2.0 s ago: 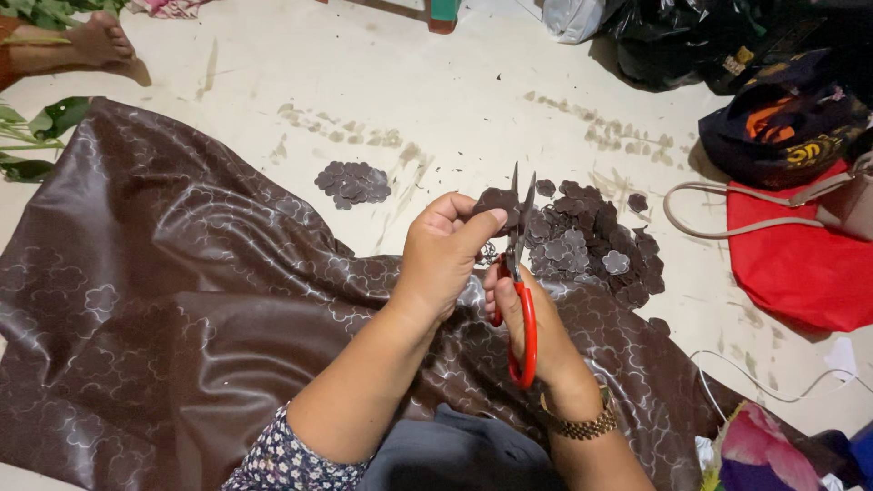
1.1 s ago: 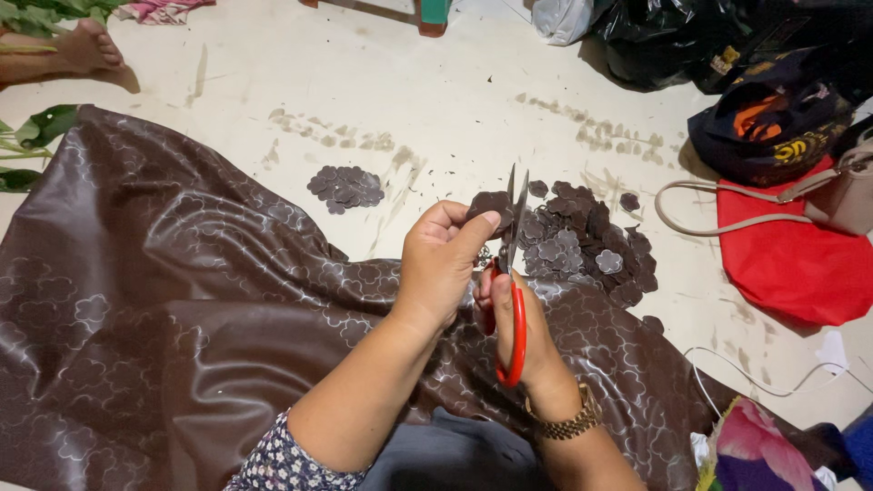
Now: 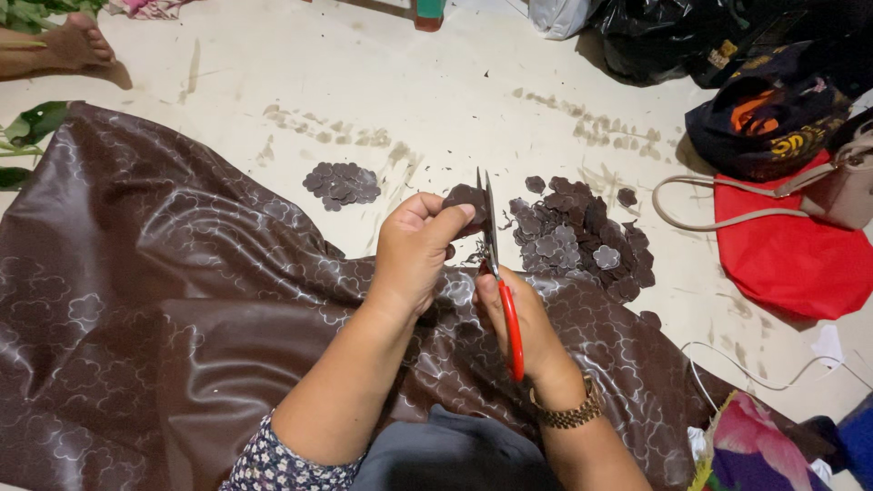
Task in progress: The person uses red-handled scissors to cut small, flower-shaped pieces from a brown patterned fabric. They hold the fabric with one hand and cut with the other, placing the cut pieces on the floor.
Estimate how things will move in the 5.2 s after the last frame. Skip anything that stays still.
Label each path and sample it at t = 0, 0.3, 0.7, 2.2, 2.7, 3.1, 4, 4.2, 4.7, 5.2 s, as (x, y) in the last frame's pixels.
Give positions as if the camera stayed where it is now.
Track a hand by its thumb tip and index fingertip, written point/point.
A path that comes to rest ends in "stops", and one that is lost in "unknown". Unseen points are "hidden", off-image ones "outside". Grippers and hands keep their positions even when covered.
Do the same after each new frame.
small brown flower-shaped fabric piece: (467, 205) (462, 202) (465, 208) (463, 209) (461, 209) (464, 211) (465, 211) (469, 216) (473, 220) (481, 223)
left hand: (465, 209)/(456, 213) (463, 206)/(455, 209) (469, 214)/(458, 214) (467, 220)/(450, 194) (467, 222)/(450, 196) (469, 222)/(451, 197) (470, 221)/(458, 207) (470, 225)/(461, 226) (476, 229)/(470, 225) (481, 225)/(480, 226)
right hand: (486, 276)/(483, 303) (482, 275)/(483, 304) (483, 278)/(475, 300) (484, 281)/(477, 301) (481, 283)/(475, 299) (485, 280)/(478, 302) (485, 281)/(477, 299) (480, 288)/(473, 299) (486, 288)/(471, 295) (494, 284)/(472, 289)

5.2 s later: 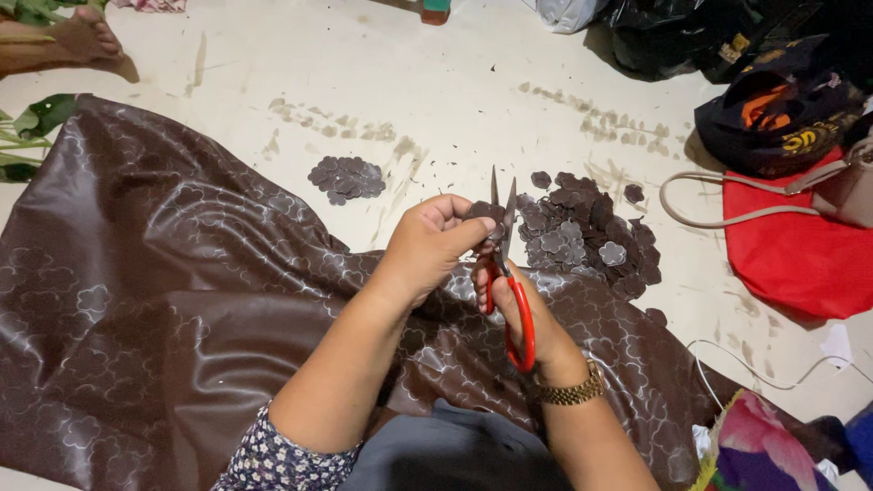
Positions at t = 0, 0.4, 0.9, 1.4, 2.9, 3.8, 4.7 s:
small brown flower-shaped fabric piece: (486, 218) (489, 218) (489, 217) (481, 217) (461, 211) (450, 205) (457, 209)
left hand: (486, 220)/(485, 221) (485, 217)/(485, 223) (489, 217)/(485, 223) (476, 216)/(476, 222) (460, 204)/(459, 213) (451, 201)/(451, 209) (462, 208)/(464, 212)
right hand: (498, 280)/(476, 284) (499, 272)/(482, 286) (499, 265)/(482, 284) (495, 266)/(479, 288) (480, 268)/(480, 297) (471, 271)/(475, 299) (480, 269)/(469, 295)

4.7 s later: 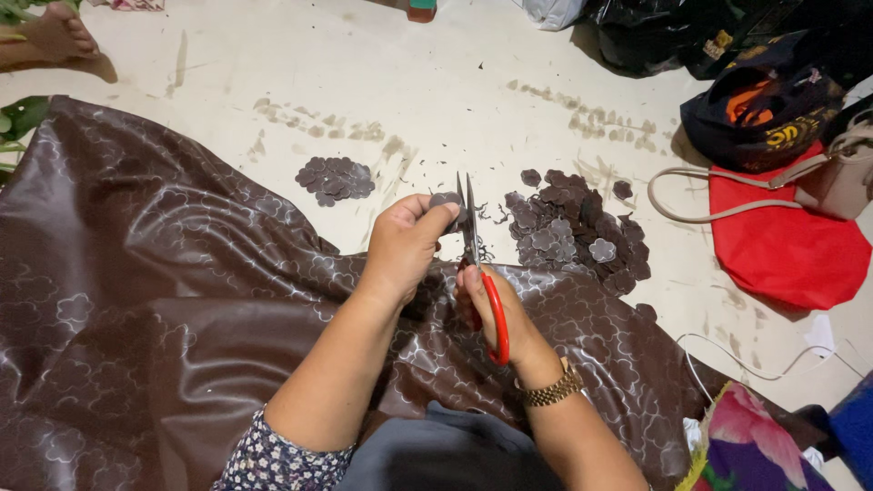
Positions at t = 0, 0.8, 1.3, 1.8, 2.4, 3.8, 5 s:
small brown flower-shaped fabric piece: (447, 209) (456, 205) (454, 203) (453, 201) (447, 202) (454, 214) (462, 219)
left hand: (452, 207)/(454, 212) (456, 212)/(461, 214) (457, 211)/(459, 218) (452, 205)/(456, 220) (448, 209)/(449, 223) (454, 218)/(455, 216) (463, 222)/(463, 221)

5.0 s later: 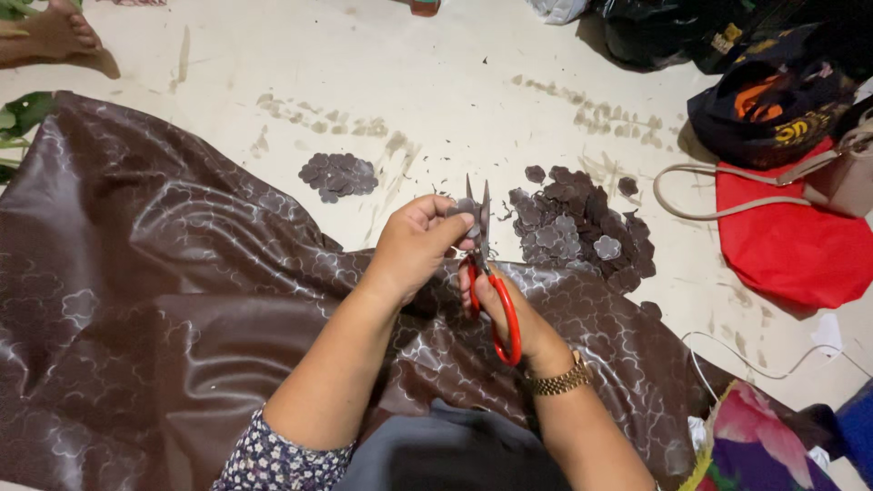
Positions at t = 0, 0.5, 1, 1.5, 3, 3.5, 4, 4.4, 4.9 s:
small brown flower-shaped fabric piece: (465, 215) (465, 213) (473, 216) (475, 219) (464, 214) (449, 216) (449, 219) (447, 217) (445, 207)
left hand: (467, 218)/(467, 218) (467, 217)/(467, 216) (472, 217)/(472, 221) (477, 219)/(473, 225) (462, 211)/(467, 218) (451, 210)/(452, 218) stops
right hand: (478, 278)/(462, 290) (478, 278)/(465, 289) (481, 275)/(463, 276) (487, 266)/(467, 272) (479, 261)/(468, 286) (469, 272)/(461, 293) (469, 272)/(461, 293) (470, 270)/(468, 296) (470, 274)/(466, 289)

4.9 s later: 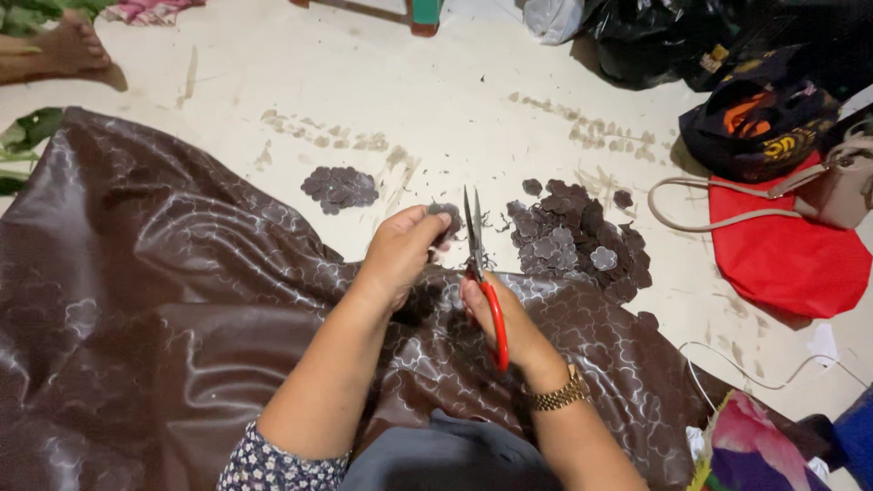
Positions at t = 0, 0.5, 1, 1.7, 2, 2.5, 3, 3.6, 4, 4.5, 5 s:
left hand: (448, 220)/(454, 223) (451, 225)/(455, 225) (456, 226)/(455, 229) (451, 224)/(455, 223) (449, 225)/(449, 217) (452, 233)/(443, 211) stops

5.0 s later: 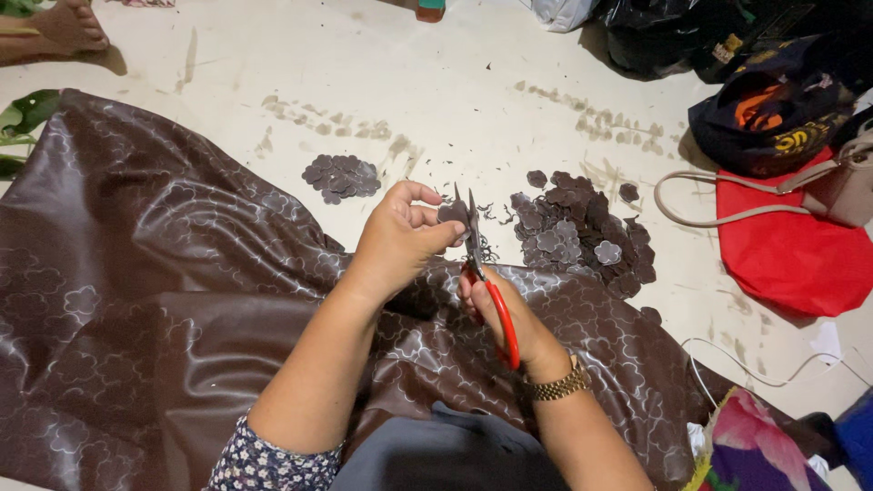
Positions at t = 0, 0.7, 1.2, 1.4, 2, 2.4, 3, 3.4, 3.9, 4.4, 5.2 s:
small brown flower-shaped fabric piece: (454, 217) (458, 216) (452, 218) (453, 218) (449, 220) (450, 222) (455, 224) (459, 219) (468, 228) stops
left hand: (456, 227)/(440, 202) (459, 227)/(441, 202) (453, 225)/(436, 202) (453, 227)/(435, 204) (448, 225)/(430, 204) (449, 229)/(432, 210) (454, 231)/(439, 211) (460, 226)/(452, 214) (470, 233)/(464, 228) stops
right hand: (476, 284)/(466, 299) (474, 287)/(463, 296) (476, 290)/(465, 302) (478, 293)/(459, 301) (475, 287)/(469, 306) (467, 292)/(466, 302) (469, 291)/(463, 301) (478, 287)/(465, 297) (484, 289)/(459, 283) (488, 283)/(468, 292) (485, 278)/(468, 291)

